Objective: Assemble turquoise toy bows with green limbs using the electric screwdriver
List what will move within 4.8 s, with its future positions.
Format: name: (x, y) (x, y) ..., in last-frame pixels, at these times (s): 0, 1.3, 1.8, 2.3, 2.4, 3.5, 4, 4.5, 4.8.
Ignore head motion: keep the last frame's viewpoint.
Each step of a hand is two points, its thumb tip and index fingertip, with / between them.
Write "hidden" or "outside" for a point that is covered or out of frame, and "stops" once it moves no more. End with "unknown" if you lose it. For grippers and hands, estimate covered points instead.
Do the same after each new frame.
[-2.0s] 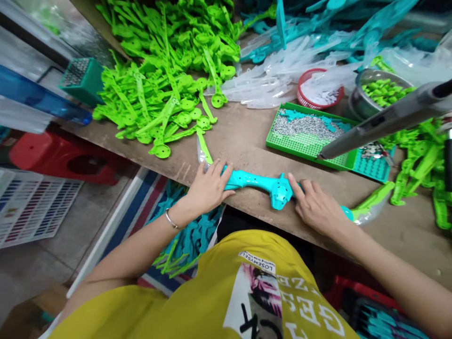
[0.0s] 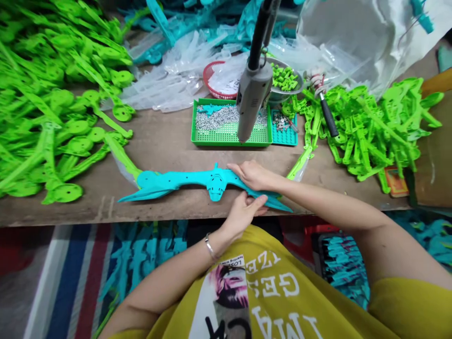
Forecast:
turquoise toy bow with green limbs: (216, 182) (219, 177) (224, 181) (230, 184) (232, 183) (244, 187) (241, 191) (234, 193) (236, 192)
left hand: (269, 197)/(261, 199) (272, 187)/(263, 186) (277, 192)/(268, 188) (286, 194)/(279, 184) (287, 202)/(281, 191) (193, 198)/(184, 190) (192, 211)/(186, 199) (189, 225)/(177, 179) (194, 220)/(179, 177)

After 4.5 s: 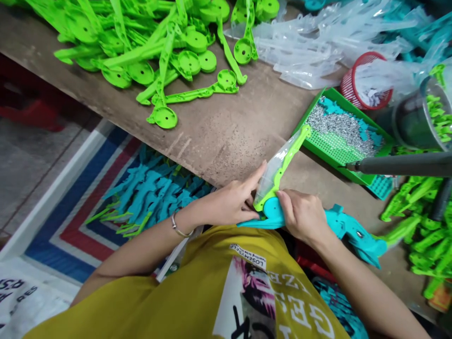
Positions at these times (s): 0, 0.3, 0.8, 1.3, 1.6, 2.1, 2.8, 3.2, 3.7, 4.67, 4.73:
turquoise toy bow with green limbs: (335, 223) (335, 222) (339, 219) (341, 218) (344, 216) (339, 202) (336, 198) (334, 198) stops
grey electric screwdriver: (406, 165) (406, 165) (406, 165) (406, 165) (406, 165) (406, 165) (406, 165) (406, 165) (406, 165) (380, 116) (380, 116)
left hand: (259, 217)/(267, 161) (264, 214)/(266, 159) (265, 215)/(270, 159) (264, 209)/(277, 161) (267, 204)/(269, 178) (264, 193)/(261, 194) (266, 177)/(260, 181) (266, 177)/(257, 183) (265, 173)/(260, 175) stops
right hand: (278, 192)/(279, 204) (278, 191)/(279, 203) (278, 188)/(279, 201) (282, 186)/(284, 202) (284, 181)/(286, 197) (277, 165)/(278, 176) (279, 156)/(277, 166) (281, 155)/(280, 164) (379, 167)/(432, 172) (365, 92)/(361, 92) (362, 93)/(360, 92)

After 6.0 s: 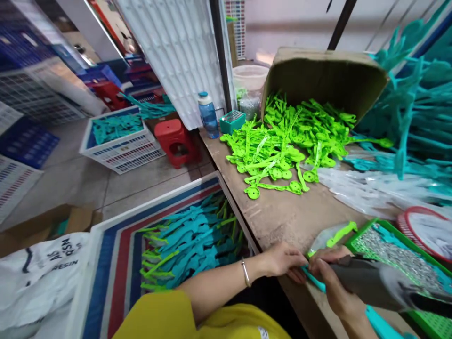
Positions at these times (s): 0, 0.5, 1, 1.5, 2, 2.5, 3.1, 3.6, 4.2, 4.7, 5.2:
turquoise toy bow with green limbs: (378, 324) (370, 317) outside outside outside outside outside outside outside (367, 323) (388, 333)
grey electric screwdriver: hidden (442, 317) outside outside outside outside outside outside (427, 293) outside outside
left hand: (314, 263)/(306, 270) (315, 265)/(306, 265) (318, 263)/(305, 265) (314, 262)/(302, 260) (317, 260)/(309, 266) (314, 259)/(309, 267) (314, 260)/(310, 267) (315, 259)/(309, 268) (316, 260)/(307, 265) (291, 239)/(284, 237) (308, 265)/(317, 248)

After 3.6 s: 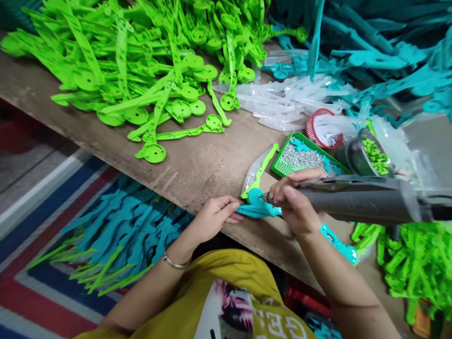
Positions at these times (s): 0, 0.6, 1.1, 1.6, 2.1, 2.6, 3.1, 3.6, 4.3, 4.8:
turquoise toy bow with green limbs: (311, 224) (305, 215) (286, 219) (297, 222) (286, 218) (278, 215) (278, 216) (279, 217) (283, 216) (284, 216)
grey electric screwdriver: (350, 200) (330, 191) (450, 210) (417, 194) outside (417, 272) outside (421, 195) outside hidden
left hand: (244, 204)/(243, 209) (244, 206)/(241, 208) (217, 196)/(213, 195) (237, 217)/(242, 196) (320, 262)/(332, 229) (314, 246)/(318, 222) (314, 249)/(318, 222) (318, 254)/(317, 223) (322, 262)/(332, 229) (317, 257)/(336, 232)
right hand: (287, 189)/(295, 180) (276, 196)/(278, 183) (399, 187)/(406, 185) (378, 178)/(379, 177) outside (355, 249)/(354, 243) (416, 208)/(418, 201) (384, 179)/(385, 177) (429, 273)/(438, 266) unknown

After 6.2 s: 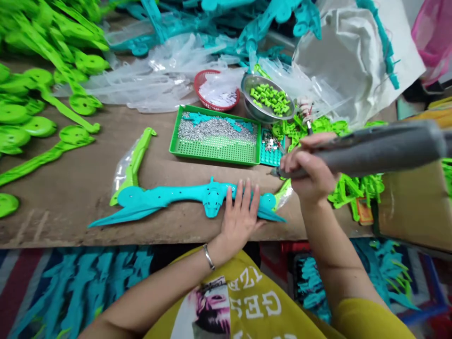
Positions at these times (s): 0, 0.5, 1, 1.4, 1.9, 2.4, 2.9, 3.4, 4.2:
grey electric screwdriver: (371, 152) (359, 232) (339, 225) (357, 187) (330, 156) (279, 119) (278, 117) (329, 123) (351, 161)
left hand: (268, 221)/(258, 187) (273, 222)/(279, 194) (273, 216)/(278, 195) (269, 214)/(266, 192) (199, 128)/(197, 125) (186, 121)/(193, 120) (189, 125)/(192, 120) (194, 126)/(196, 125) (206, 142)/(209, 126)
right hand: (299, 155)/(306, 147) (305, 221)/(310, 211) (286, 223)/(294, 219) (316, 191)/(316, 179) (279, 162)/(283, 151) (248, 119)/(254, 116) (248, 119)/(254, 118) (274, 128)/(280, 123) (298, 161)/(303, 150)

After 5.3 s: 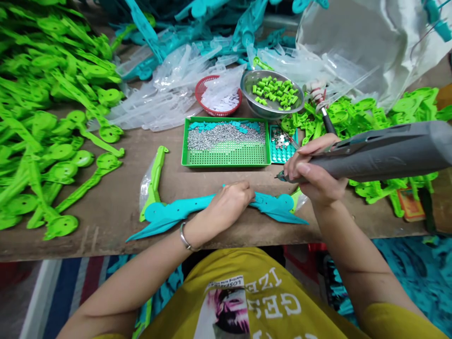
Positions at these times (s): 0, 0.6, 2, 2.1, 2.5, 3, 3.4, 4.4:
grey electric screwdriver: (378, 155) (366, 144) (329, 124) (324, 122) (303, 116) (298, 113) (295, 112) hidden
left hand: (254, 199)/(251, 204) (255, 199)/(252, 202) (258, 210)/(255, 202) (258, 211)/(255, 203) (253, 206)/(256, 199) (260, 218)/(263, 200) (262, 221)/(267, 205) (264, 221)/(268, 207)
right hand: (301, 166)/(306, 153) (292, 159)/(298, 144) (282, 128)/(288, 120) (277, 125)/(283, 119) (266, 121)/(272, 122) (264, 119)/(272, 115) (262, 119)/(269, 116) unknown

